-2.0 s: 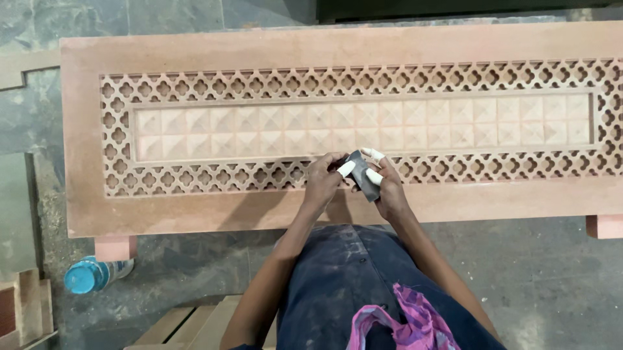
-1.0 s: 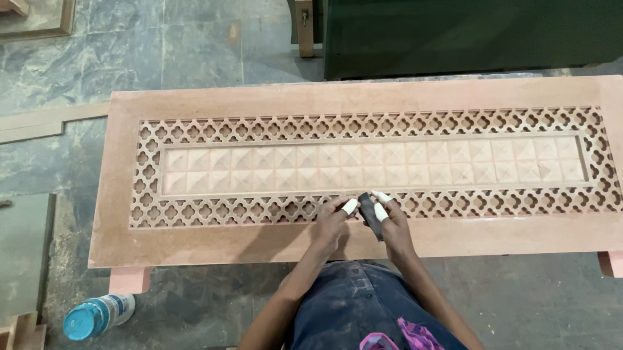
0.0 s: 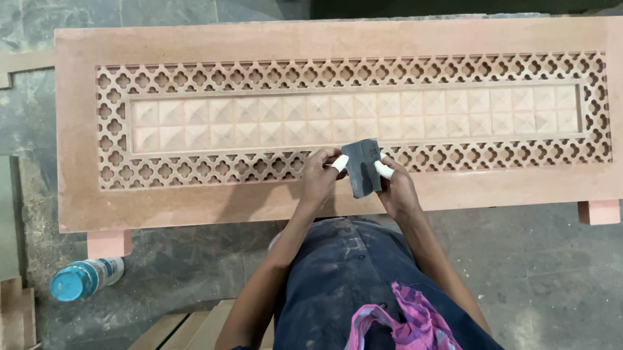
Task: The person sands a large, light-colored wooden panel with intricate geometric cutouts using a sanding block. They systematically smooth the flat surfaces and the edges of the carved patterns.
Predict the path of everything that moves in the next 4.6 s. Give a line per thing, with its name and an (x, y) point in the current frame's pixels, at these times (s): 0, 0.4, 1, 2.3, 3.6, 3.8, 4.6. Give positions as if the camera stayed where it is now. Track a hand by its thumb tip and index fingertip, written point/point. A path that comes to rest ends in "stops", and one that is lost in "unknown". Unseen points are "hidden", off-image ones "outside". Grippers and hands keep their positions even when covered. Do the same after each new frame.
dark gray folded sandpaper: (362, 168) (358, 168) (356, 163) (351, 183) (355, 162) (353, 165) (380, 152)
left hand: (342, 161)/(343, 154) (334, 160)/(337, 154) (337, 160)/(345, 154) (332, 176)/(336, 170) (314, 177)/(310, 154) stops
right hand: (379, 164)/(367, 154) (383, 166)/(368, 155) (360, 174)/(366, 146) (348, 190)/(348, 174) (349, 174)/(347, 161) (356, 173)/(355, 163) (370, 171)/(368, 156)

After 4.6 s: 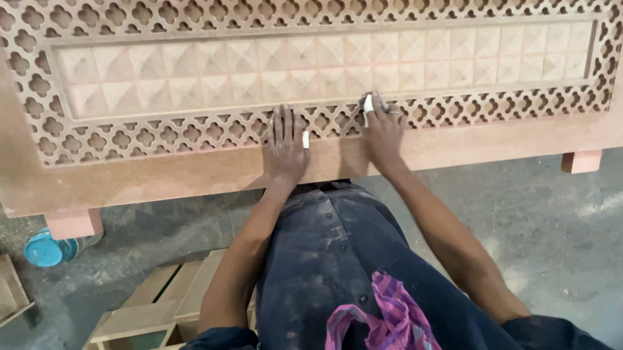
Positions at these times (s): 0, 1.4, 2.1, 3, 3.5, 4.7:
dark gray folded sandpaper: (372, 104) (374, 120) (361, 138) (383, 139) (384, 123) (411, 124)
left hand: (304, 135)/(294, 109) (305, 134)/(294, 108) (306, 136)/(294, 110) (360, 154)/(365, 126) (358, 156)/(365, 127) (363, 152)/(368, 123)
right hand: (361, 127)/(359, 109) (367, 149)/(365, 135) (360, 154)/(357, 131) (374, 159)/(376, 139) (378, 154)/(383, 128) (401, 146)/(401, 124)

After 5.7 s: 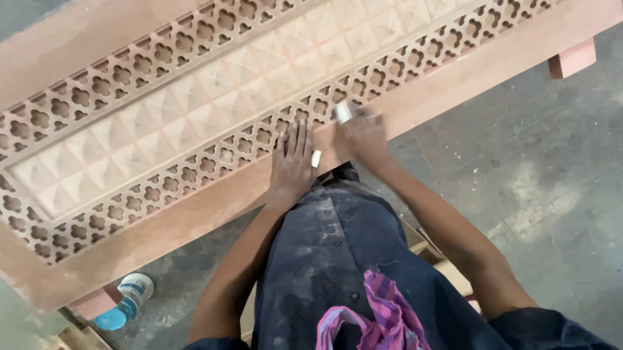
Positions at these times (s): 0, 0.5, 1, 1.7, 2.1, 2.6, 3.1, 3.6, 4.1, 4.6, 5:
dark gray folded sandpaper: (349, 114) (381, 92) (345, 115) (356, 123) (367, 96) (368, 110) (349, 101) (358, 94) (320, 111) (370, 79) (372, 89)
right hand: (350, 127)/(349, 108) (361, 115)/(370, 99) (360, 129)/(354, 109) (358, 142)/(354, 121) (352, 125)/(362, 99) (350, 122)/(359, 97) (348, 129)/(346, 104) (353, 124)/(347, 99) (328, 137)/(319, 111) (355, 114)/(356, 84) (361, 113)/(364, 79)

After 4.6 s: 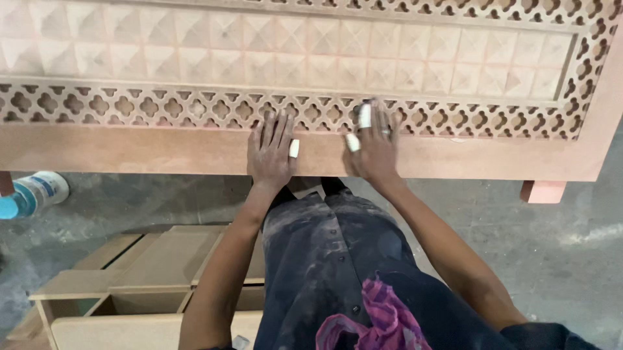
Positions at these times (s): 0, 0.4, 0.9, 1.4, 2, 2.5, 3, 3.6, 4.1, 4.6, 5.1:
dark gray folded sandpaper: (369, 113) (367, 122) (361, 108) (370, 114) (385, 125) (403, 136) (416, 132) (423, 134) (396, 138) (392, 146) (398, 145)
left hand: (293, 145)/(290, 116) (294, 143)/(291, 113) (292, 143)/(287, 116) (338, 132)/(347, 102) (345, 130)/(346, 93) (341, 136)/(345, 98) (341, 133)/(347, 95) (344, 136)/(347, 97) (343, 126)/(347, 94) (375, 159)/(362, 143) (383, 149)/(382, 136)
right hand: (339, 137)/(355, 110) (345, 138)/(364, 109) (341, 141)/(360, 115) (347, 141)/(365, 113) (360, 140)/(385, 113) (380, 145)/(401, 126) (380, 145)/(405, 125) (387, 143)/(408, 125) (372, 152)/(394, 132) (386, 161)/(407, 145) (394, 151)/(412, 143)

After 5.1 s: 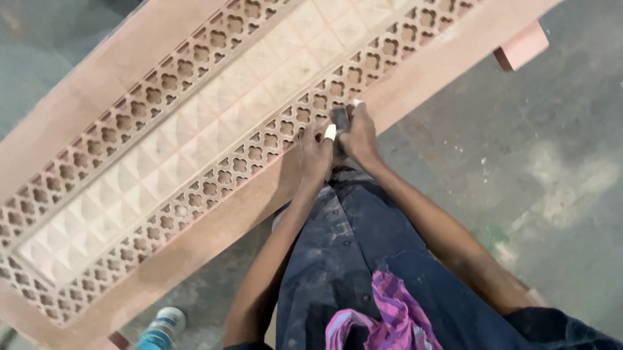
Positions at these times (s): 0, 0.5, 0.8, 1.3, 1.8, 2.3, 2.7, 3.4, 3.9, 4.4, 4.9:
dark gray folded sandpaper: (340, 121) (319, 101) (332, 98) (356, 75) (357, 82) (368, 63) (359, 74) (417, 70) (412, 70) (409, 36) (432, 17)
left hand: (329, 133)/(322, 124) (314, 110)/(313, 94) (330, 102)/(331, 90) (355, 86)/(348, 74) (362, 79)/(357, 70) (372, 67)/(375, 49) (362, 77)/(360, 62) (410, 77)/(411, 77) (406, 74)/(414, 56) (398, 71)/(407, 40) (410, 63)/(427, 27)
right hand: (341, 127)/(351, 109) (378, 96)/(409, 93) (368, 92)/(399, 90) (370, 91)/(400, 86) (367, 93)/(396, 89) (367, 91)/(398, 86) (378, 107)/(405, 86) (436, 50)/(469, 45) (439, 47)/(470, 43) (438, 48)/(471, 44) (426, 57)/(464, 48)

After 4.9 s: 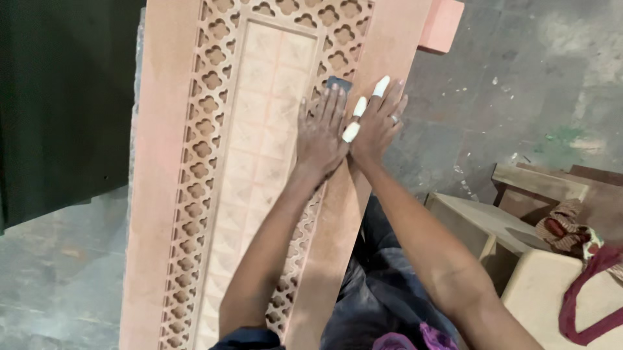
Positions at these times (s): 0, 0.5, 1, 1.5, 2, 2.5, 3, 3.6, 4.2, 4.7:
dark gray folded sandpaper: (337, 89) (349, 63) (349, 47) (357, 13) (356, 15) (349, 57) (349, 33) (341, 21) (336, 44) (335, 66)
left hand: (348, 137)/(339, 99) (365, 106)/(351, 62) (366, 82)/(356, 41) (375, 51)/(364, 8) (375, 51)/(364, 12) (363, 81)/(357, 45) (370, 56)/(355, 19) (356, 46)/(346, 6) (355, 61)/(340, 24) (346, 95)/(335, 61)
right hand: (360, 109)/(387, 79) (351, 104)/(387, 79) (373, 73)/(387, 37) (378, 78)/(386, 42) (377, 74)/(391, 37) (377, 82)/(391, 39) (374, 71)/(391, 39) (377, 84)/(388, 42) (378, 85)/(390, 39) (381, 88)/(393, 43)

